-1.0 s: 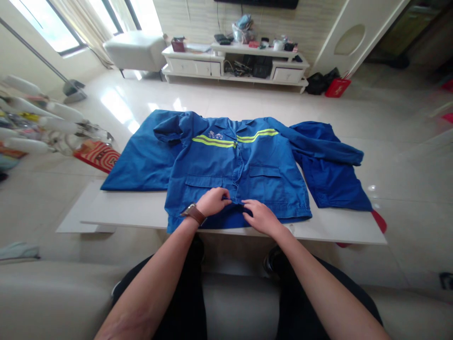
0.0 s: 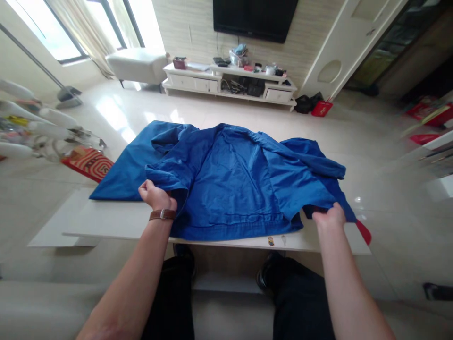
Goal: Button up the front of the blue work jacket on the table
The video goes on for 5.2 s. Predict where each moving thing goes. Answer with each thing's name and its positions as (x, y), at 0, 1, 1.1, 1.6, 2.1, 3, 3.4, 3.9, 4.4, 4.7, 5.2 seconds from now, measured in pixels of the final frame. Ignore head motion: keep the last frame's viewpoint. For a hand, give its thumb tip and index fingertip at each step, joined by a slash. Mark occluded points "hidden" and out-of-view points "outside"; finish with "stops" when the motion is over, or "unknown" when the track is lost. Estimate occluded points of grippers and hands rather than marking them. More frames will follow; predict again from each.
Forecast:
left hand: (149, 181)/(149, 180) (188, 173)/(187, 174) (190, 174)/(187, 175) (226, 220)/(226, 222) (231, 225)/(231, 223) (240, 238)/(244, 242) (236, 229)/(238, 233) (240, 224)/(237, 223) (243, 226)/(238, 227) (239, 223)/(237, 225) (239, 223)/(237, 225)
right hand: (335, 198)/(331, 190) (304, 183)/(307, 184) (302, 182)/(304, 184) (253, 222)/(249, 223) (256, 195)/(256, 198) (241, 224)/(240, 225) (241, 224)/(239, 226) (241, 220)/(239, 222) (243, 222)/(240, 224) (244, 224)/(241, 227) (244, 223)/(245, 227)

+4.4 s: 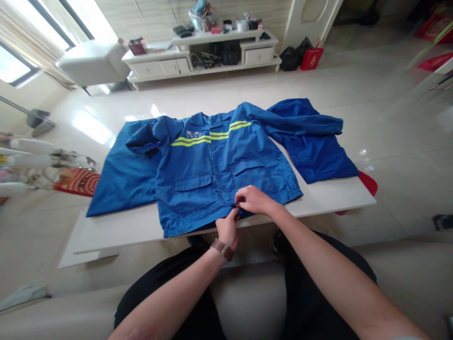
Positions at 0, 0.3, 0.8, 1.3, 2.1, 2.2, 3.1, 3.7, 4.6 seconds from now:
left hand: (240, 207)/(236, 210) (235, 206)/(235, 207) (235, 205)/(234, 208) (236, 206)/(235, 209) (234, 205)/(234, 210) (234, 205)/(235, 209) (235, 202)/(234, 207) (236, 198)/(234, 211) (235, 204)/(233, 207)

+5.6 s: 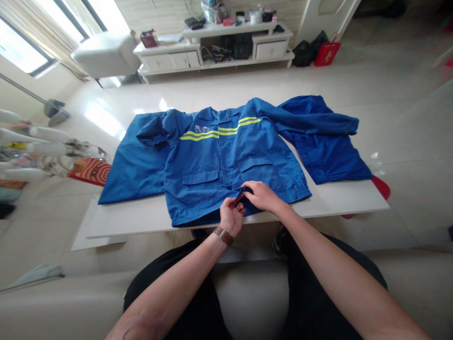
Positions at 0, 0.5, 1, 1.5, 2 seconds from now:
left hand: (236, 198)/(237, 198) (246, 193)/(240, 198) stops

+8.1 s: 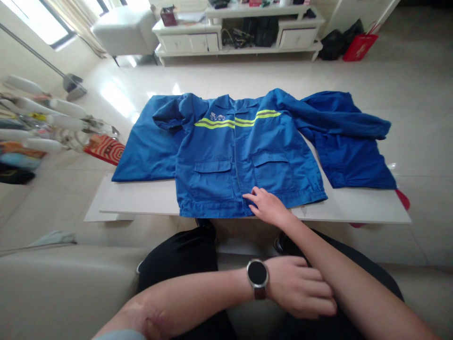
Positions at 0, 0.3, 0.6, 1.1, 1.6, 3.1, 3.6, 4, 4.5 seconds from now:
blue work jacket with yellow stripes: (239, 153) (239, 153) (239, 153) (241, 152) (245, 157) (241, 163) (239, 165) stops
left hand: (326, 317)/(325, 306) (255, 185)/(260, 182) (233, 178)/(234, 176) (246, 193)/(246, 192) (255, 218)/(245, 214) (249, 197)/(247, 196) (242, 200)/(243, 202) stops

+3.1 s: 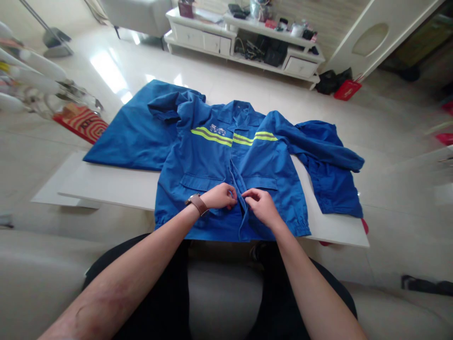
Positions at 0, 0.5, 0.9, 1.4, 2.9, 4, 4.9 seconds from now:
left hand: (235, 203)/(234, 202) (227, 206)/(229, 207) (228, 205)/(229, 206) (228, 203)/(230, 206) (231, 201)/(233, 201) (240, 196)/(238, 202) (237, 197)/(236, 196)
right hand: (247, 196)/(242, 194) (306, 195)/(314, 197) (290, 190)/(297, 189) (319, 180)/(324, 177) (244, 198)/(242, 191) (241, 202)/(239, 201) (242, 202)/(240, 200)

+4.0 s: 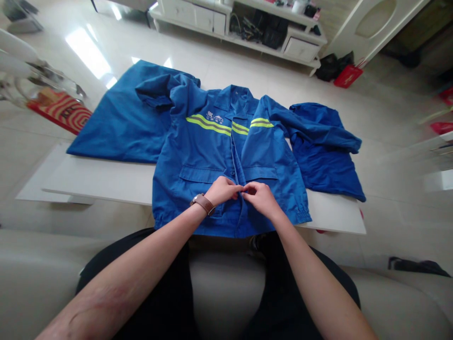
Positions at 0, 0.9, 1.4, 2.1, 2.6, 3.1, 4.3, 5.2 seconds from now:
left hand: (242, 188)/(239, 194) (239, 190)/(238, 188) (236, 189)/(235, 187) (237, 187)/(236, 186) (238, 187)/(236, 184) (240, 186)/(236, 183) (240, 189)/(238, 195) (239, 188)/(237, 192)

